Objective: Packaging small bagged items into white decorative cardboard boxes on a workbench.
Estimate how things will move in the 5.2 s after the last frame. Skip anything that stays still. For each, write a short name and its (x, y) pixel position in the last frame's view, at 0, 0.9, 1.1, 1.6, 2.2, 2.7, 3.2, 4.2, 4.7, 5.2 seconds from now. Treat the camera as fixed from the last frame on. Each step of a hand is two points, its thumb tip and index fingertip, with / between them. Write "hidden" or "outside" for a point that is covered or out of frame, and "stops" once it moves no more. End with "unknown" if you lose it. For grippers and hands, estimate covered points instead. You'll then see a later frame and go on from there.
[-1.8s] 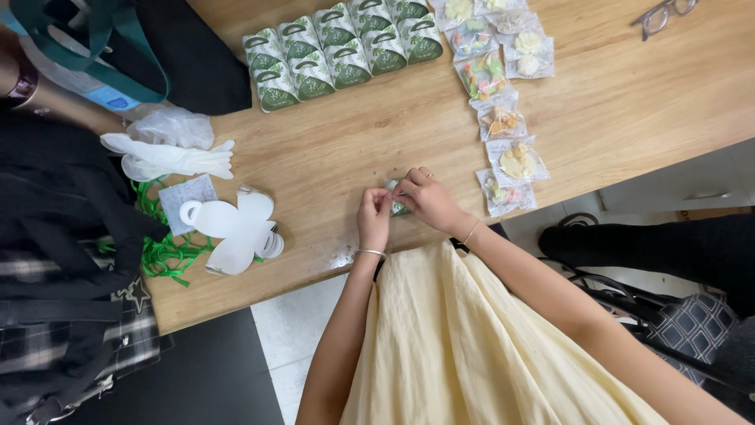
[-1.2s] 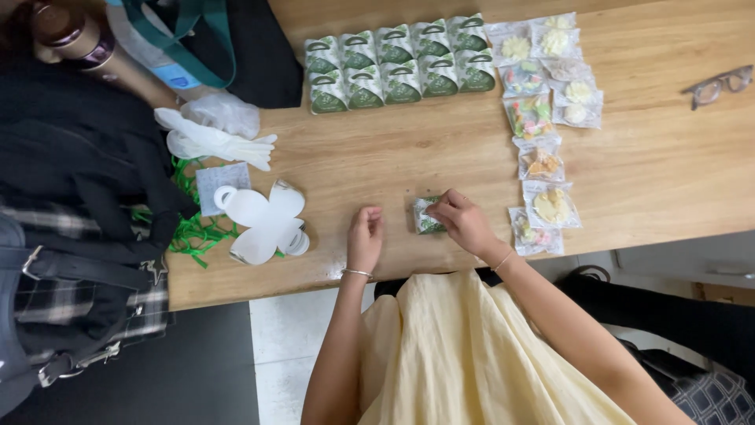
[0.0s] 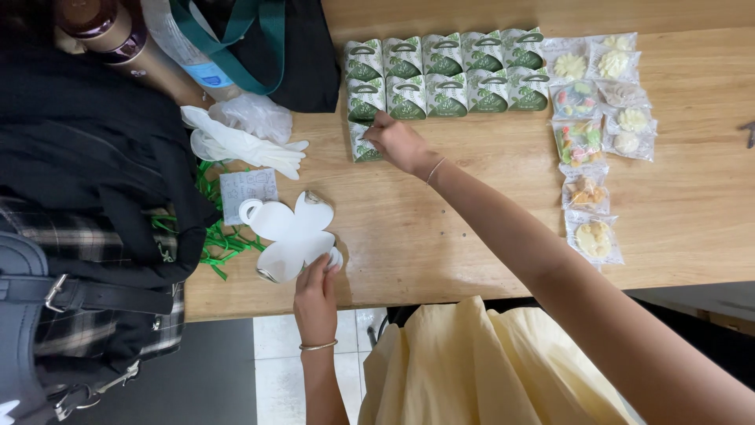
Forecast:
green and white cardboard gift box: (365, 141) (397, 142) stops
green and white cardboard gift box: (295, 236) (331, 244) (320, 249) (487, 228) (486, 225) (486, 220) (490, 221) (611, 306) stops
small clear bag with white flower-shaped item: (628, 143) (628, 143) (628, 143) (628, 143) (628, 143) (630, 148) (645, 163) (588, 209) (557, 276) (578, 304)
left hand: (334, 268)/(326, 255) (315, 252)/(311, 254) (286, 239)/(285, 246) (488, 256)/(487, 254) (491, 280)/(497, 240) (496, 275)/(498, 238) (496, 275)/(498, 239) (577, 223)/(570, 205) (569, 289)/(562, 271) (580, 322)/(576, 290)
right hand: (373, 143)/(366, 139) (476, 262)/(469, 256) (471, 269)/(464, 264) (499, 253)/(494, 245) (639, 182)/(642, 179) (636, 142)/(661, 157) (642, 163)/(647, 168) (601, 243)/(633, 189) (573, 263)/(584, 261) (587, 268)/(575, 270)

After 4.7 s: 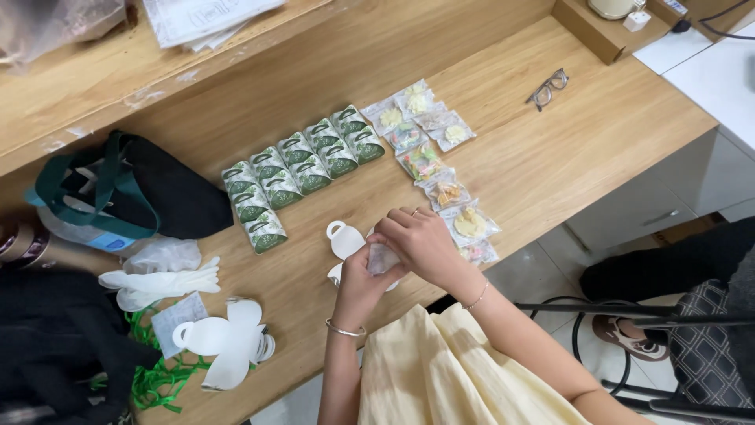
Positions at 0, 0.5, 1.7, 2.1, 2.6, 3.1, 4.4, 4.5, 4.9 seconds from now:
green and white cardboard gift box: (349, 249) (349, 249) (349, 249) (349, 249) (349, 249) (335, 242) (326, 243) (327, 244) (335, 250)
small clear bag with white flower-shaped item: (382, 257) (404, 269) (332, 241) (344, 244) (376, 213) (346, 231) hidden hidden hidden
left hand: (405, 262)/(395, 252) (413, 282)/(404, 260) (353, 244)/(341, 238) (347, 244)/(345, 240) (328, 237)/(316, 238) (361, 244)/(338, 222) (364, 240)/(349, 236) (363, 240)/(348, 237) (363, 254)/(353, 243)
right hand: (375, 241)/(385, 236) (388, 239)/(390, 246) (386, 242)/(374, 234) (369, 247)/(362, 251) (384, 200)/(379, 202) (359, 233)/(362, 232) (368, 242)/(357, 240) (366, 241)/(356, 239) (371, 246)/(362, 244)

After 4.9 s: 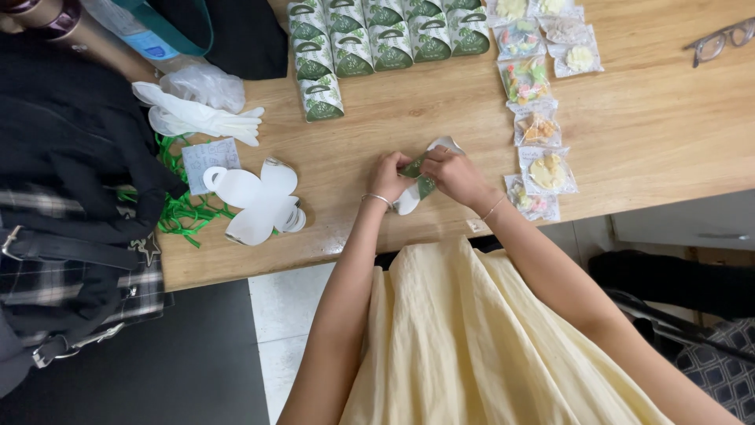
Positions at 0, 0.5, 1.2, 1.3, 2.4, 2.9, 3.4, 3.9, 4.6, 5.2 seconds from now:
green and white cardboard gift box: (421, 175) (421, 191) (433, 192) (434, 192) (433, 190) (432, 189) (429, 189) (422, 187) (359, 100) (360, 105)
left hand: (414, 179)/(408, 164) (406, 203)/(393, 174) (427, 190)/(426, 184) (427, 189)/(424, 183) (427, 188)/(422, 182) (426, 186)/(424, 183) (420, 190)/(419, 174) (416, 191)/(410, 185) (406, 201)/(404, 204) (398, 204)/(397, 201)
right hand: (433, 176)/(425, 171) (426, 188)/(425, 182) (436, 188)/(433, 180) (437, 189)/(432, 178) (436, 193)/(436, 178) (435, 192)/(435, 178) (429, 189)/(430, 180) (427, 187)/(425, 177) (364, 102)/(360, 95) (362, 101)/(359, 73)

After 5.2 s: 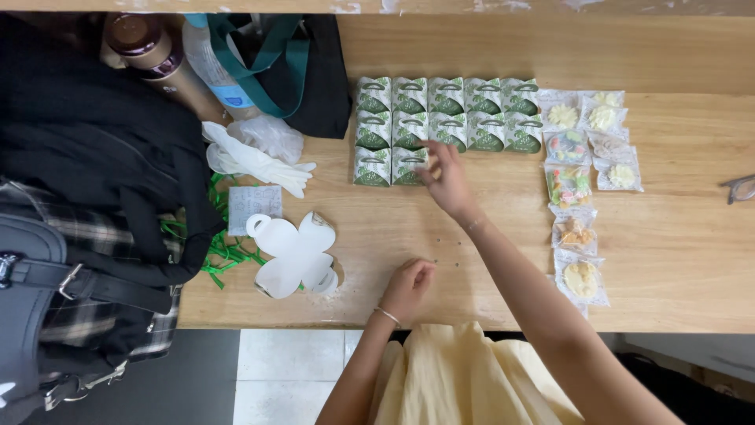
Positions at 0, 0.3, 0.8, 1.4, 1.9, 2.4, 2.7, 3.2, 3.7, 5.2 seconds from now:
green and white cardboard gift box: (294, 254) (297, 254) (299, 245) (310, 248) (394, 226) (466, 252) (460, 251) (462, 253) (463, 254) (495, 266)
small clear bag with cream flower-shaped item: (621, 175) (621, 175) (621, 175) (621, 175) (621, 175) (621, 175) (621, 175) (615, 181) (608, 202) (518, 296)
left hand: (430, 273)/(429, 269) (344, 290)/(334, 261) (323, 282)/(316, 279) (314, 275)/(301, 287) (410, 279)/(391, 285) (457, 294)/(467, 286) (473, 309)/(477, 274) (478, 306)/(482, 273) (476, 307)/(479, 276) (504, 296)/(505, 271)
right hand: (418, 169)/(422, 145) (477, 266)/(471, 255) (473, 296)/(465, 290) (477, 303)/(468, 295) (476, 301)/(469, 295) (495, 305)/(489, 298) (564, 256)/(562, 250) (593, 181)/(642, 175) (583, 205)/(637, 195) (516, 297)/(552, 262)

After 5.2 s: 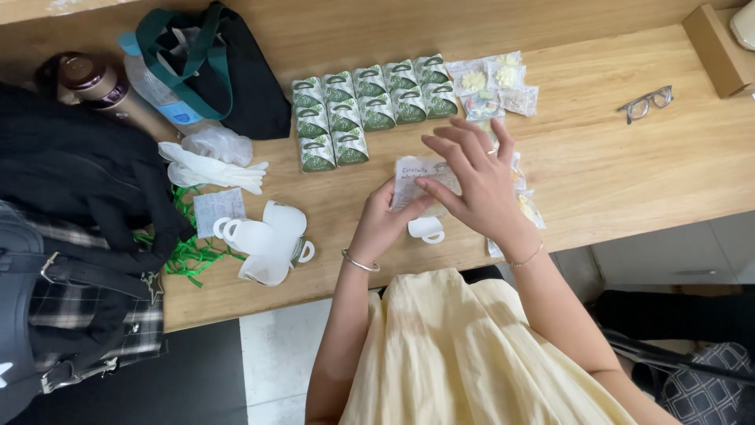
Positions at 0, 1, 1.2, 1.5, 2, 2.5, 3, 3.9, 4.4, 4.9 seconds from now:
green and white cardboard gift box: (425, 226) (425, 226) (425, 226) (425, 226) (425, 226) (425, 226) (414, 192) (423, 208) (420, 209) (414, 205)
small clear bag with cream flower-shaped item: (422, 183) (430, 202) (426, 203) (434, 218) (416, 191) (464, 182) (422, 184) (420, 206) (424, 215) hidden
left hand: (426, 199)/(426, 182) (442, 220)/(427, 201) (438, 214)/(413, 189) (434, 226)/(421, 185) (423, 199)/(402, 199) (399, 196)/(388, 194) (409, 194)/(381, 164) (414, 204)/(407, 193) (411, 221)/(401, 210) (416, 222)/(409, 213)
right hand: (419, 182)/(429, 138) (428, 177)/(426, 181) (423, 181)/(421, 185) (426, 197)/(411, 201) (486, 190)/(445, 187) (467, 187)/(471, 173) (423, 189)/(434, 180) (431, 199)/(441, 188) (446, 215)/(450, 218) (426, 212)/(429, 207)

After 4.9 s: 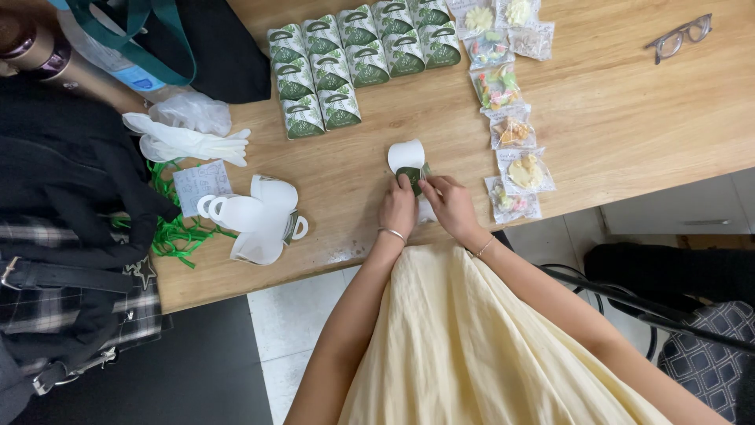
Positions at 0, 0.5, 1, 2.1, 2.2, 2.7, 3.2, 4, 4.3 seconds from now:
green and white cardboard gift box: (410, 179) (412, 189) (413, 194) (416, 202) (417, 203) (418, 207) (419, 206) (425, 210) (423, 210)
left hand: (413, 194)/(405, 185) (412, 191)/(393, 179) (420, 203)/(401, 184) (411, 201)/(406, 190) (414, 203)/(407, 191) (412, 201)/(410, 197) (412, 204)/(407, 198) (419, 212)/(422, 206) (417, 210)/(417, 206)
right hand: (423, 186)/(427, 179) (432, 192)/(431, 176) (426, 194)/(424, 178) (428, 203)/(421, 196) (426, 203)/(423, 198) (425, 212)/(420, 196) (428, 211)/(430, 190) (429, 215)/(430, 197) (427, 215)/(426, 200)

